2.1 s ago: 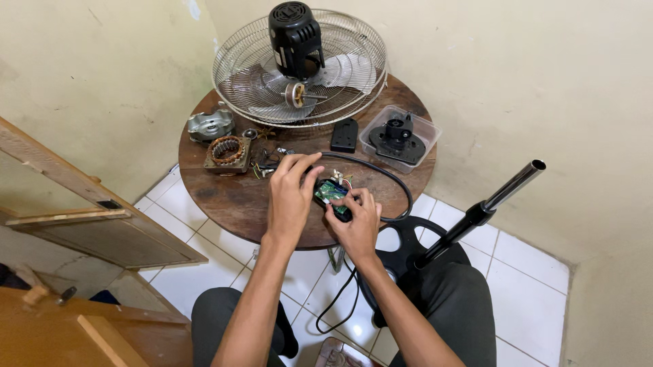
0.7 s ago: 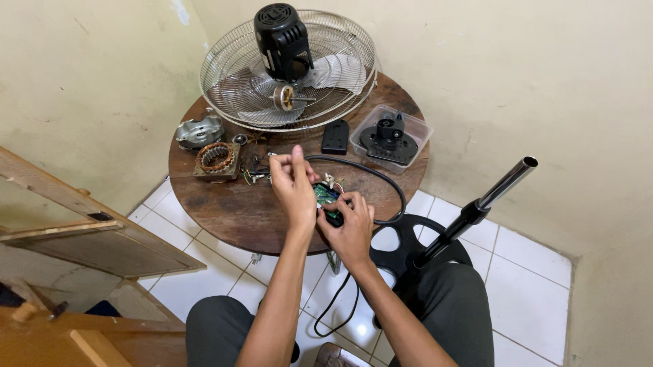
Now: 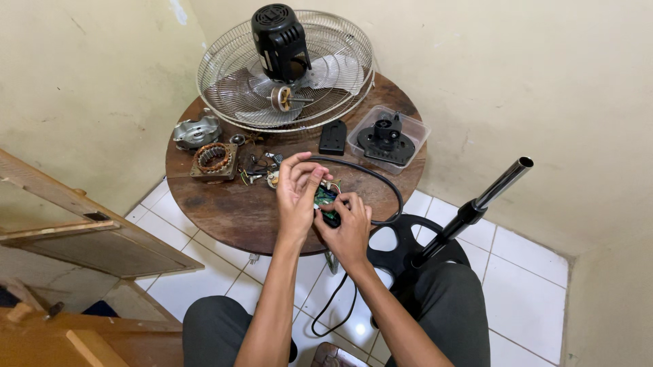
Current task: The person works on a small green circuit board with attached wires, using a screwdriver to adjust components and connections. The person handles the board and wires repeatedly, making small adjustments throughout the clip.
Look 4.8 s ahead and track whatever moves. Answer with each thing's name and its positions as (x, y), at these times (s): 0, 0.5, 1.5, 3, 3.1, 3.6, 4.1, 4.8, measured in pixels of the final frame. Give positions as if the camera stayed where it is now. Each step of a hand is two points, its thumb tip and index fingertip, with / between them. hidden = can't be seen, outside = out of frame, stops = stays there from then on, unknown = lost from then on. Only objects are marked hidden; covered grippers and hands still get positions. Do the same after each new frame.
small screwdriver: (308, 181) (318, 189) (283, 178) hidden hidden hidden hidden hidden
left hand: (320, 171)/(310, 156) (322, 163)/(326, 169) (294, 171)/(291, 162) (307, 193)/(307, 180) (307, 195)/(307, 180) (310, 193)/(311, 180) (310, 191)/(309, 179) (310, 180)/(310, 173)

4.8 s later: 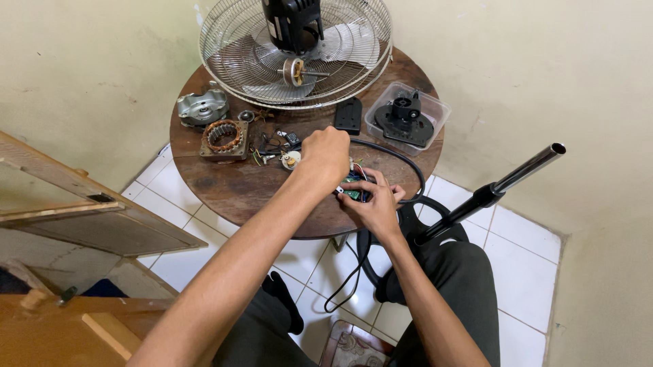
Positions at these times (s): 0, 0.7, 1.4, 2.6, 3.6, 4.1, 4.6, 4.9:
left hand: (336, 162)/(335, 155) (334, 162)/(331, 152) (336, 162)/(332, 153) (342, 180)/(332, 166) (339, 178)/(336, 171) (353, 156)/(347, 151) (335, 133)/(339, 165) (348, 134)/(338, 163)

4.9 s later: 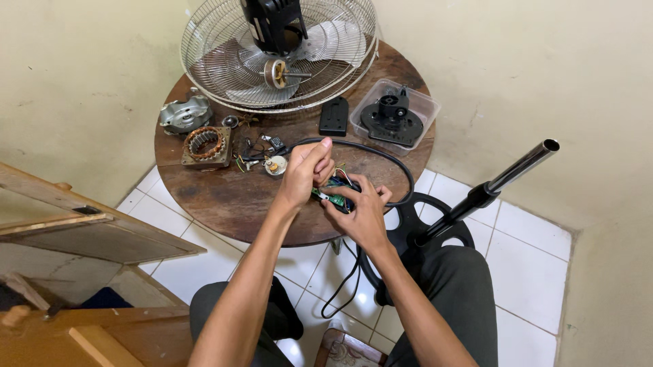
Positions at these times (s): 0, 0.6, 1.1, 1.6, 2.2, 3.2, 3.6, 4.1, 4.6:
left hand: (326, 138)/(317, 168) (313, 154)/(312, 176) (304, 150)/(305, 172) (316, 151)/(316, 174) (331, 146)/(327, 174) (331, 151)/(328, 175) (314, 147)/(319, 173) (319, 144)/(311, 174) (312, 161)/(322, 170)

